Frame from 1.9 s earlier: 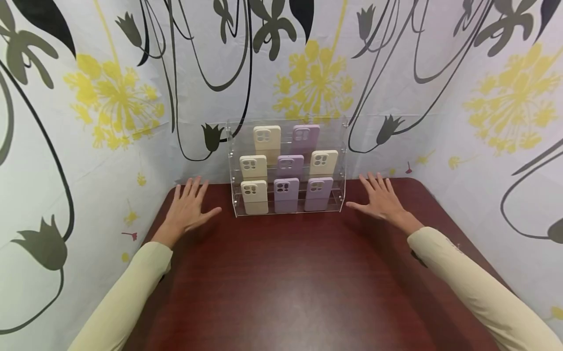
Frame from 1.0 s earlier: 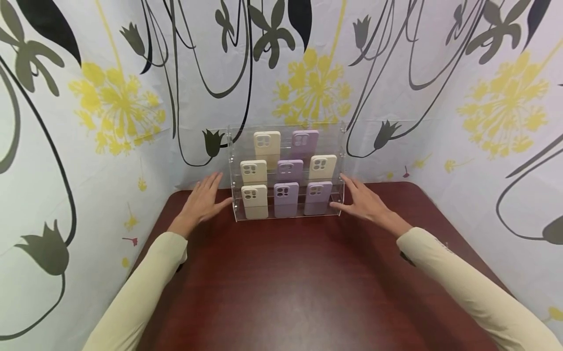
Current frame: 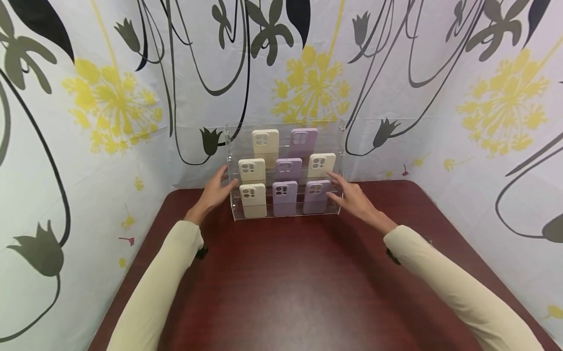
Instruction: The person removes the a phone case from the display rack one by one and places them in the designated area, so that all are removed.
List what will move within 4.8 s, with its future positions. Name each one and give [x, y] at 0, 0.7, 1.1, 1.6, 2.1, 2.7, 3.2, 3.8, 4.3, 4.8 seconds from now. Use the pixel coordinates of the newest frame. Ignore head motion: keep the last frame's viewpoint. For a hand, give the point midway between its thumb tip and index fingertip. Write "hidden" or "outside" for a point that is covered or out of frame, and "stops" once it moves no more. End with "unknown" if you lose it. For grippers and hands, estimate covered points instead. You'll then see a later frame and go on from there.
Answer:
lilac phone case: [316, 197] [316, 197] [314, 195] [315, 191] [314, 183] [307, 191] [289, 205] [264, 225] [247, 229] [231, 236]
right hand: [333, 184] [328, 183] [327, 182] [329, 177] [329, 169] [322, 173] [303, 186] [277, 203] [259, 208] [245, 213]

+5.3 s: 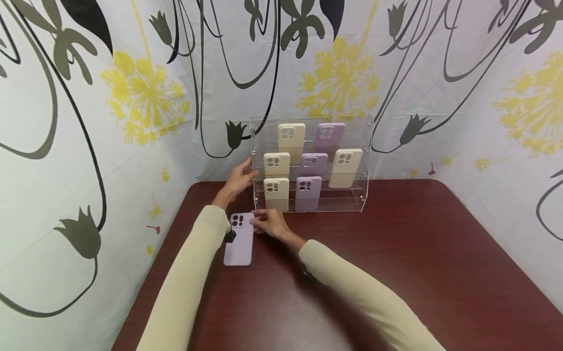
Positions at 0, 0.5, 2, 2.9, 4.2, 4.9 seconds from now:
right hand: [255, 218] [251, 222] [256, 225] [275, 223] [321, 203] [328, 189]

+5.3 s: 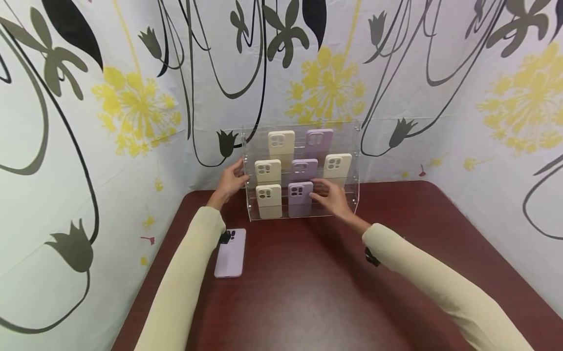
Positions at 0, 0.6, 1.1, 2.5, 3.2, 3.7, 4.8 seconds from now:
lilac phone case: [300, 199] [300, 198] [300, 189] [283, 199] [270, 216] [262, 222] [257, 239]
right hand: [316, 188] [314, 186] [313, 176] [296, 182] [281, 199] [274, 204] [270, 219]

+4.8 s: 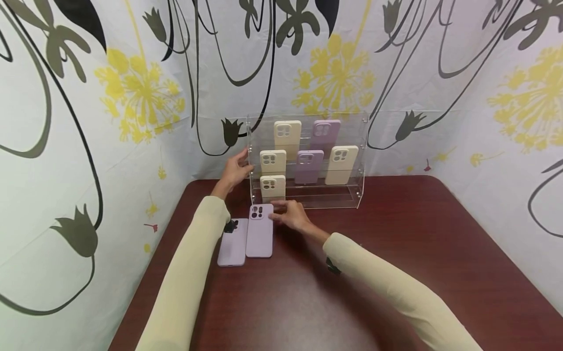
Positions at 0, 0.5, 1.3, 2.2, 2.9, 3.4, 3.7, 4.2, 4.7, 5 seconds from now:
right hand: [274, 210] [274, 216] [273, 220] [274, 220] [282, 214] [291, 203] [292, 197] [289, 186] [287, 181] [288, 180]

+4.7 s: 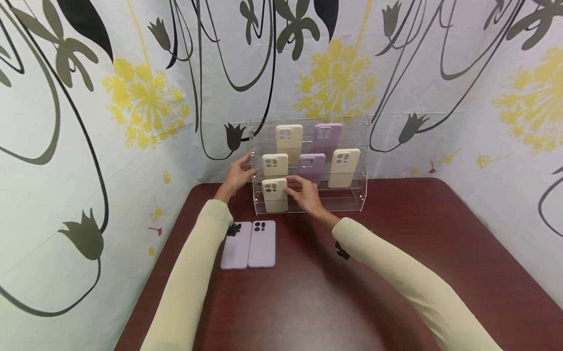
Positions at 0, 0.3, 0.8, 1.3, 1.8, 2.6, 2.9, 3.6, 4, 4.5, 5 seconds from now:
cream phone case: [275, 195] [275, 194] [279, 189] [282, 181] [284, 180] [288, 199] [289, 202] [290, 213] [289, 221] [288, 231] [288, 239]
right hand: [289, 184] [290, 183] [294, 178] [297, 168] [300, 165] [303, 181] [304, 185] [305, 195] [303, 201] [302, 211] [302, 219]

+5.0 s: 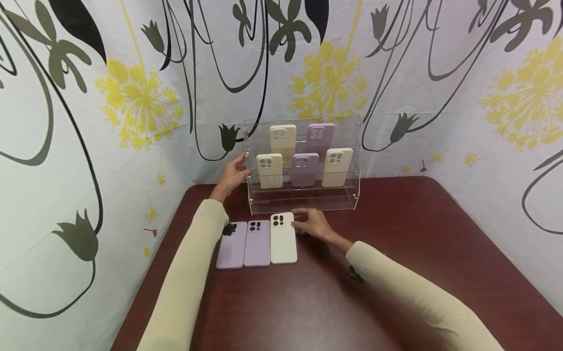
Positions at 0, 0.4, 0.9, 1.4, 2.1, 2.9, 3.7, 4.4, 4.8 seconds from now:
right hand: [296, 218] [296, 222] [296, 224] [298, 224] [305, 216] [321, 198] [346, 182] [359, 166] [356, 159]

